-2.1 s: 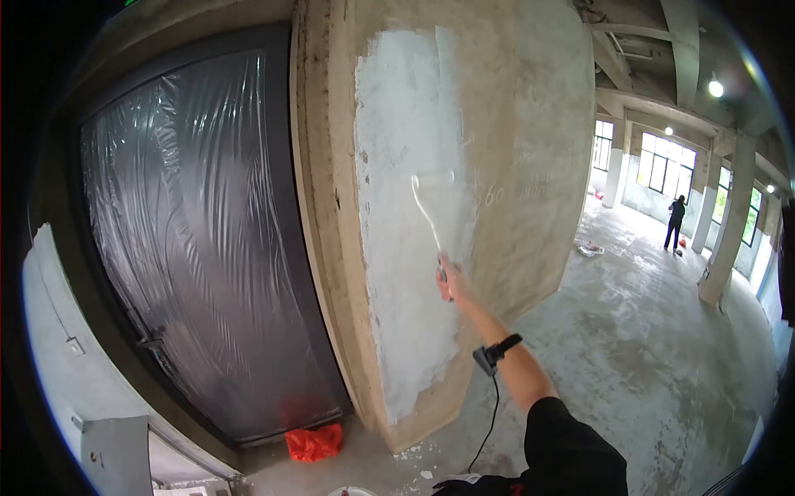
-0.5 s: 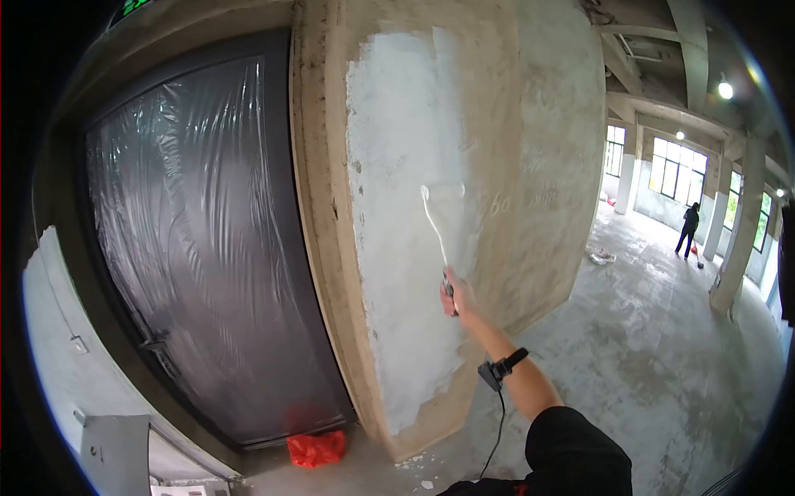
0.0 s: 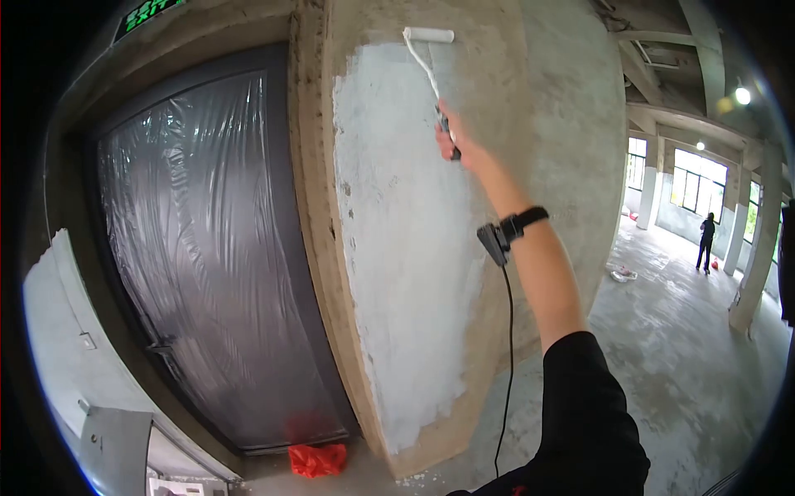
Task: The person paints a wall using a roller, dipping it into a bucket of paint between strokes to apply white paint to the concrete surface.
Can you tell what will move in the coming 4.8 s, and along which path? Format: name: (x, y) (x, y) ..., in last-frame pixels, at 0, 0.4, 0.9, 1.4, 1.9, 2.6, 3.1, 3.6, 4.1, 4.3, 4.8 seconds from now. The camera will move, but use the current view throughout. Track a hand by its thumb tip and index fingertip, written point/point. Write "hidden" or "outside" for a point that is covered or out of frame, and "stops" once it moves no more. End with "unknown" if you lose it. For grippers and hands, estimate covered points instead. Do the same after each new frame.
small white paint roller: hidden hidden (435, 329) (437, 422) (436, 395) (428, 348) (428, 437) (422, 464) (433, 450) (434, 442) (400, 469)

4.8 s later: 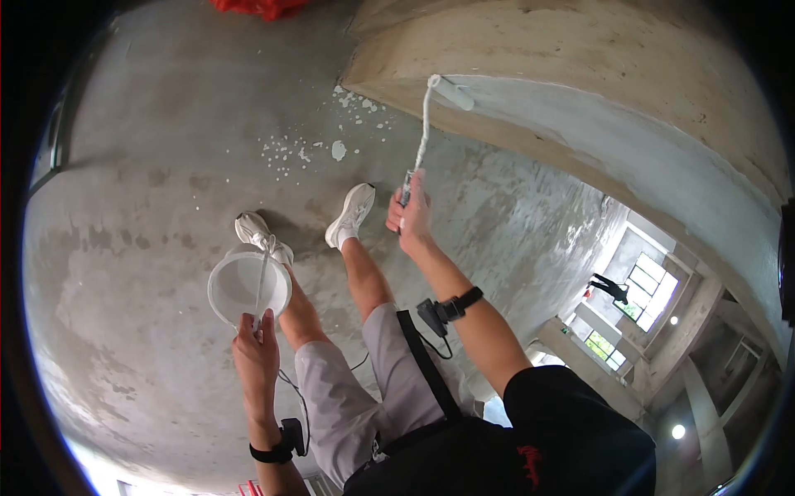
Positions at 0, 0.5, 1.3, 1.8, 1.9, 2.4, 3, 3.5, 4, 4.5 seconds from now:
small white paint roller: (425, 131) (464, 142) (447, 140) (657, 224) (691, 256) hidden (702, 273) (755, 308) (760, 317) (631, 238)
white plastic paint bucket: (250, 288) (237, 286) (260, 285) (268, 295) (269, 308) (295, 481) outside (426, 472) (446, 471) (447, 464)
left hand: (266, 315)/(258, 329) (257, 312)/(249, 327) (278, 311)/(269, 328) (279, 318)/(271, 335) (278, 328)/(268, 348) outside/(262, 494) outside outside (498, 490)/outside (492, 490)/outside
right hand: (422, 171)/(402, 198) (455, 192)/(432, 218) (448, 184)/(428, 210) (624, 295)/(593, 312) (652, 315)/(623, 329) (760, 369)/(744, 372) (671, 306)/(651, 313) (732, 323)/(715, 325) (739, 331)/(723, 329) (613, 270)/(581, 277)

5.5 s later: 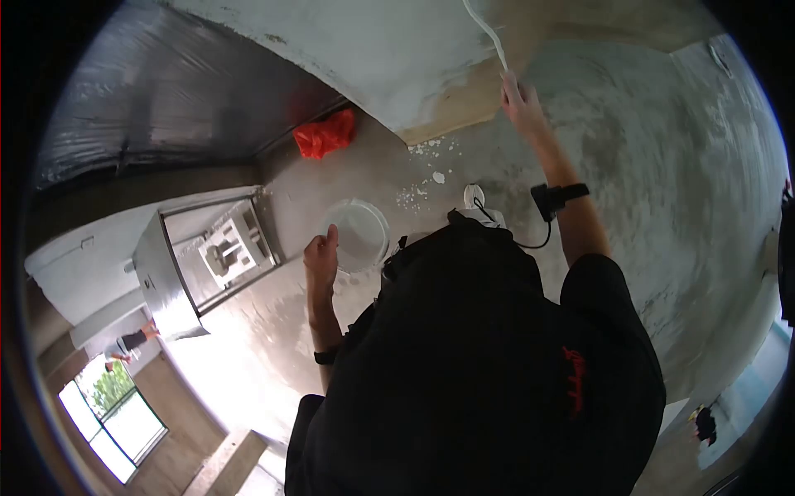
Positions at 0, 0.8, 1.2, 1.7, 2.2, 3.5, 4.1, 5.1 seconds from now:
small white paint roller: (492, 35) (531, 21) (500, 40) (505, 51) hidden (609, 159) (409, 238) (327, 274)
white plastic paint bucket: (354, 236) (350, 232) (350, 233) (359, 240) (376, 234) (356, 233) (322, 247) (281, 278)
left hand: (332, 227)/(336, 247) (329, 225)/(331, 244) (330, 228)/(333, 247) (339, 230)/(342, 251) (356, 230)/(353, 250) (347, 221)/(343, 241) (306, 238)/(310, 239) (274, 275)/(283, 277)
right hand: (509, 71)/(510, 104) (534, 32)/(541, 62) (515, 72)/(517, 104) (518, 88)/(522, 114) unknown

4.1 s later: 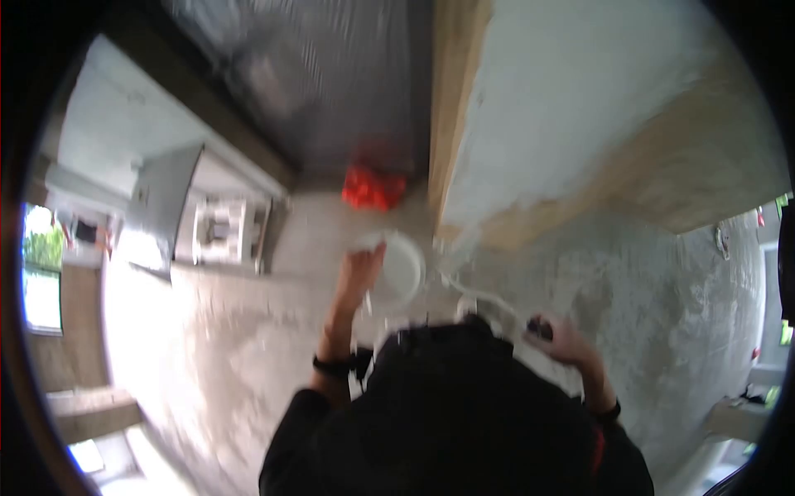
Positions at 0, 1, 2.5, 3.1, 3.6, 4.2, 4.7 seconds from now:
small white paint roller: (478, 294) (383, 293) (564, 251) (541, 210) (539, 212) (617, 173) (699, 121)
white plastic paint bucket: (389, 269) (345, 271) (492, 252) (460, 267) (426, 275) (390, 268) (403, 270)
left hand: (382, 253)/(380, 257) (340, 264)/(348, 271) (472, 231)/(473, 237) (436, 249)/(439, 255) (404, 263)/(406, 269) (382, 253)/(381, 257) (394, 246)/(393, 253)
right hand: (527, 335)/(535, 328) (416, 305)/(434, 301) (586, 282)/(590, 285) (541, 242)/(543, 249) (536, 240)/(536, 250) (608, 213)/(602, 226) (692, 168)/(682, 183)

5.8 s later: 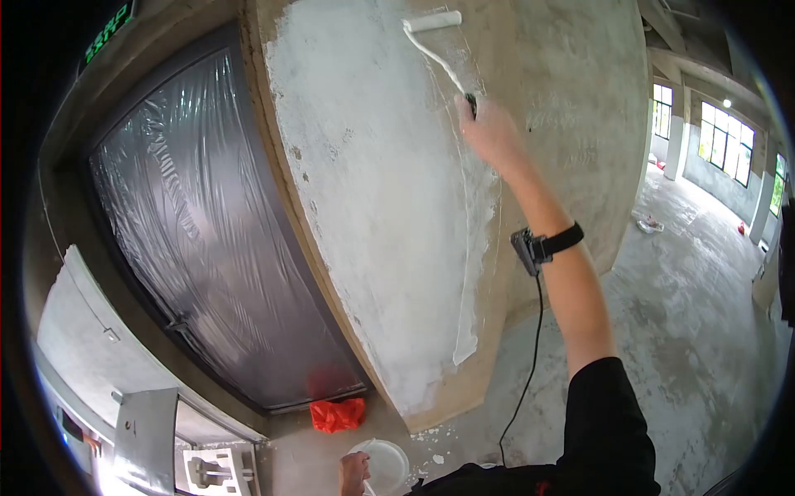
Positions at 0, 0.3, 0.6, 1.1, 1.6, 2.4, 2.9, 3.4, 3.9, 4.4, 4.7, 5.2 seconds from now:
small white paint roller: (442, 63) (457, 129) (470, 209) (473, 328) (463, 374) (457, 388) (469, 371) (487, 335) (480, 349) (474, 361) (475, 385) (475, 399)
white plastic paint bucket: (378, 467) (381, 469) (381, 467) (387, 462) (388, 465) (395, 474) (407, 467) (420, 455) (419, 457) (409, 456) (397, 459) (389, 475)
left hand: (364, 456)/(365, 461) (369, 456)/(370, 460) (367, 454)/(371, 461) (373, 453)/(375, 458) (373, 461)/(375, 466) (378, 473)/(379, 477) (391, 466)/(392, 470) (405, 454)/(404, 459) (401, 453)/(401, 460) (387, 451)/(388, 458) (378, 455)/(380, 461) (387, 466)/(391, 476)
right hand: (459, 100)/(474, 119) (474, 173)/(483, 190) (484, 259)/(491, 270) (483, 356)/(490, 362) (473, 393)/(478, 400) (465, 399)/(470, 407) (480, 388)/(487, 397) (498, 357)/(506, 366) (490, 372)/(498, 377) (484, 384)/(491, 387) (488, 396)/(498, 404) (488, 412)/(497, 423)

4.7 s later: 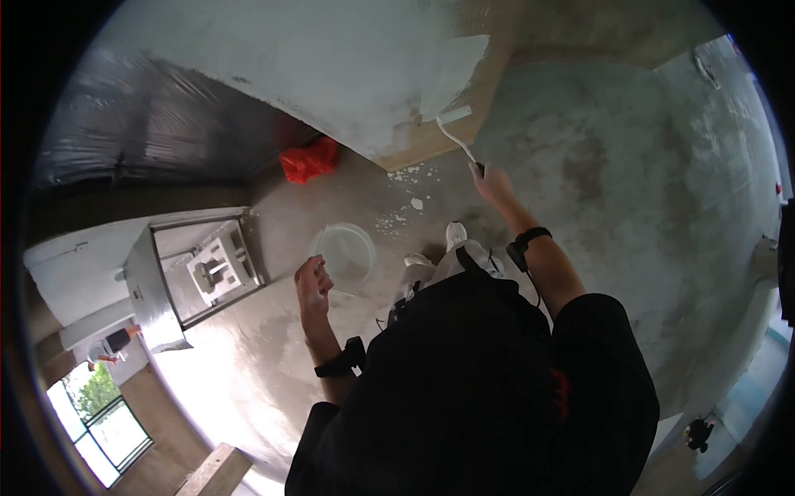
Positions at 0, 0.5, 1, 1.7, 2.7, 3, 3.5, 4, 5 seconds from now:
small white paint roller: (457, 141) (453, 164) (451, 124) (462, 85) (454, 85) (446, 83) (424, 120) (415, 121) (417, 139)
white plastic paint bucket: (342, 257) (340, 268) (351, 270) (344, 253) (329, 294) (335, 307) (359, 332) (364, 351) (352, 323)
left hand: (317, 255)/(321, 262) (337, 257)/(343, 269) (338, 259)/(347, 275) (325, 248)/(339, 261) (310, 293)/(322, 299) (322, 307)/(331, 313) (344, 341)/(352, 348) (351, 358)/(357, 361) (342, 333)/(343, 331)
right hand: (473, 163)/(485, 174) (468, 188)/(477, 205) (465, 148)/(467, 162) (478, 116)/(479, 139) (479, 110)/(477, 132) (461, 108)/(456, 132) (435, 141)/(436, 159) (424, 129)/(426, 149) (427, 157)/(429, 162)

